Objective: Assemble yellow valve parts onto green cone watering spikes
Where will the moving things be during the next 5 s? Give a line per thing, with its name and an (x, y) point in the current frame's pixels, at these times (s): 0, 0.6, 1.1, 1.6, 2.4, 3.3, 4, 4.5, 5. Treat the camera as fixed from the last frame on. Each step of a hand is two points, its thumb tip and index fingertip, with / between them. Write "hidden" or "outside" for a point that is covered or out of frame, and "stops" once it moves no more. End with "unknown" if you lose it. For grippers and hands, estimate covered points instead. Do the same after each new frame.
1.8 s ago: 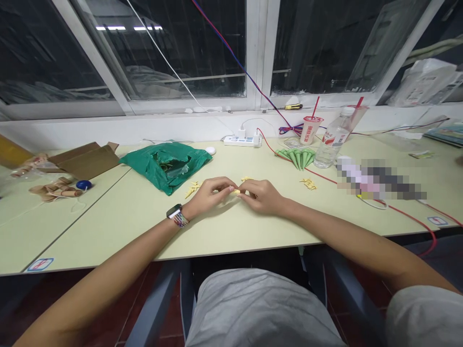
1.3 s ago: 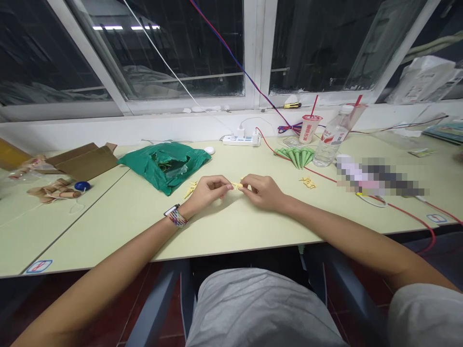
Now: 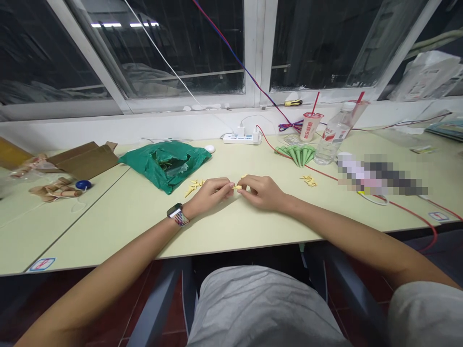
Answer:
small yellow plastic valve: (239, 187) (238, 188) (280, 156) (301, 170) (304, 172) hidden hidden hidden hidden
small yellow plastic valve: hidden hidden (246, 180) (246, 180) (246, 180) (246, 180) (246, 188) (245, 189) (239, 195)
left hand: (235, 184)/(228, 198) (234, 186)/(230, 195) (203, 171)/(203, 174) (202, 174)/(203, 179) (206, 175)/(207, 180) (207, 174)/(208, 181) (207, 171)/(208, 178) (223, 185)/(223, 180) (235, 200)/(239, 198)
right hand: (240, 191)/(238, 190) (241, 191)/(238, 192) (281, 159)/(281, 161) (303, 170)/(304, 170) (306, 171)/(305, 173) (288, 165)/(282, 166) (252, 187)/(245, 188) (247, 191)/(244, 186) (238, 201)/(238, 198)

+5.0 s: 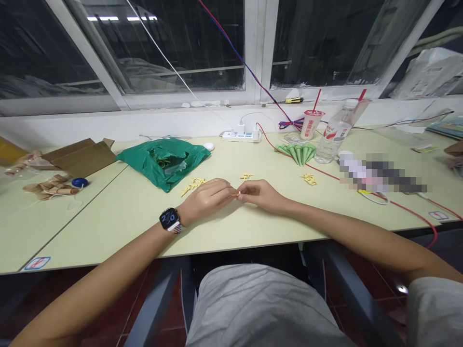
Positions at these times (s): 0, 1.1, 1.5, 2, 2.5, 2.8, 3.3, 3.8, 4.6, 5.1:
left hand: (234, 198)/(238, 197) (236, 193)/(240, 192) (235, 195)/(235, 186) (236, 195)/(235, 193) (235, 195)/(234, 192) (235, 194)/(235, 191) (235, 193)/(235, 196) (236, 197)/(235, 195) (231, 188)/(226, 198) (232, 188)/(227, 196)
right hand: (237, 199)/(237, 197) (244, 191)/(239, 194) (245, 191)/(243, 193) (244, 194)/(242, 196) stops

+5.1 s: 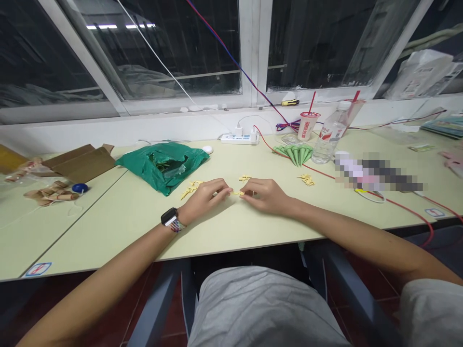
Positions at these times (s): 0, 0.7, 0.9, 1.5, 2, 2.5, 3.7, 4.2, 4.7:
small yellow plastic valve: (239, 194) (303, 167) (302, 169) (302, 171) hidden hidden hidden hidden hidden
small yellow plastic valve: (244, 179) (244, 179) (244, 179) (244, 179) (244, 179) (244, 179) (242, 180) (233, 190) (235, 190)
left hand: (230, 190)/(226, 199) (201, 177)/(199, 181) (203, 180)/(201, 182) (202, 181)/(203, 182) (206, 181)/(206, 185) (207, 181)/(207, 185) (215, 183)/(217, 176) (234, 195)/(234, 191) (231, 192)/(234, 192)
right hand: (243, 197)/(243, 199) (306, 170)/(306, 171) (304, 172)/(305, 173) (307, 172)/(302, 173) (304, 174)/(303, 176) (266, 174)/(260, 172) (241, 184)/(247, 185) (234, 191)/(239, 190) (235, 192)/(241, 191)

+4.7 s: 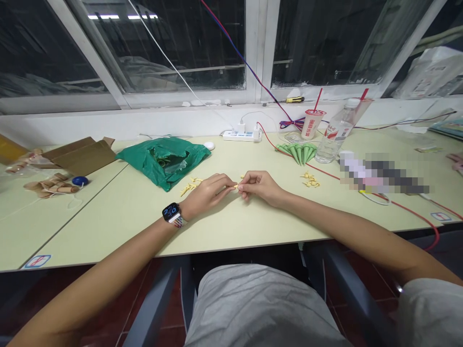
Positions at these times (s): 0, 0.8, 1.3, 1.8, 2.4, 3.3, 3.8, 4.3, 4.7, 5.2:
small yellow plastic valve: (237, 187) (234, 187) (235, 186) (232, 191) (307, 166) (305, 179) hidden hidden hidden hidden
left hand: (233, 190)/(236, 190) (233, 190)/(234, 187) (230, 189)/(231, 188) (229, 192)/(226, 199) (194, 169)/(197, 171) (198, 178)/(202, 179) (210, 177)/(213, 175) (214, 179)/(213, 182) (220, 177)/(223, 174) (254, 177)/(253, 173)
right hand: (237, 189)/(242, 188) (239, 190)/(239, 192) (239, 189)/(239, 191) (236, 194)/(235, 195) (299, 166)/(302, 168) (305, 180)/(308, 180) (298, 168)/(295, 167) (246, 181)/(240, 182) (249, 174)/(243, 175) (251, 165)/(252, 166)

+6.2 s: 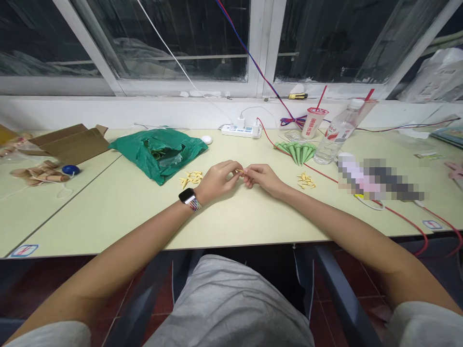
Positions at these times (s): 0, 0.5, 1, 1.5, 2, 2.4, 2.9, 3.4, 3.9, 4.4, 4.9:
left hand: (241, 174)/(243, 174) (245, 173)/(243, 172) (244, 178)/(244, 175) (247, 173)/(243, 179) (242, 172)/(236, 183) (245, 174)/(242, 173) (239, 168)/(241, 173) (235, 166)/(238, 172) (240, 163)/(234, 176) (240, 162)/(234, 176) (244, 171)/(240, 171)
right hand: (242, 170)/(243, 178) (242, 173)/(245, 180) (243, 176)/(245, 182) (246, 172)/(251, 182) (245, 181)/(240, 179) (246, 173)/(243, 172) stops

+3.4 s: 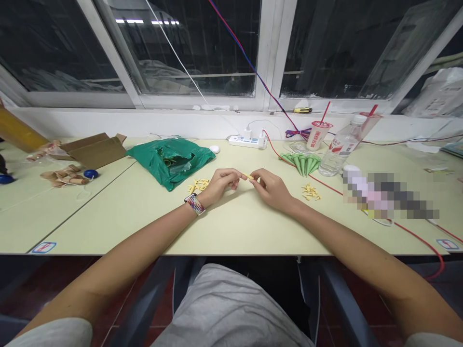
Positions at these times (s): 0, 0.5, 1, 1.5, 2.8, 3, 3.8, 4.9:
small yellow plastic valve: (250, 178) (247, 179) (247, 179) (249, 180) (306, 181) (306, 181) (304, 181) hidden
left hand: (241, 175)/(244, 180) (246, 172)/(240, 184) (246, 171)/(239, 184) (249, 180)/(245, 179) (208, 175)/(211, 178) (209, 176)/(212, 178) (211, 176)/(213, 176) (211, 167)/(215, 174)
right hand: (252, 181)/(251, 181) (251, 183)/(251, 182) (252, 182)/(250, 183) (251, 183)/(250, 183) (309, 181)/(306, 182) (309, 183)/(305, 184) (303, 178)/(305, 183) (279, 180)/(275, 178)

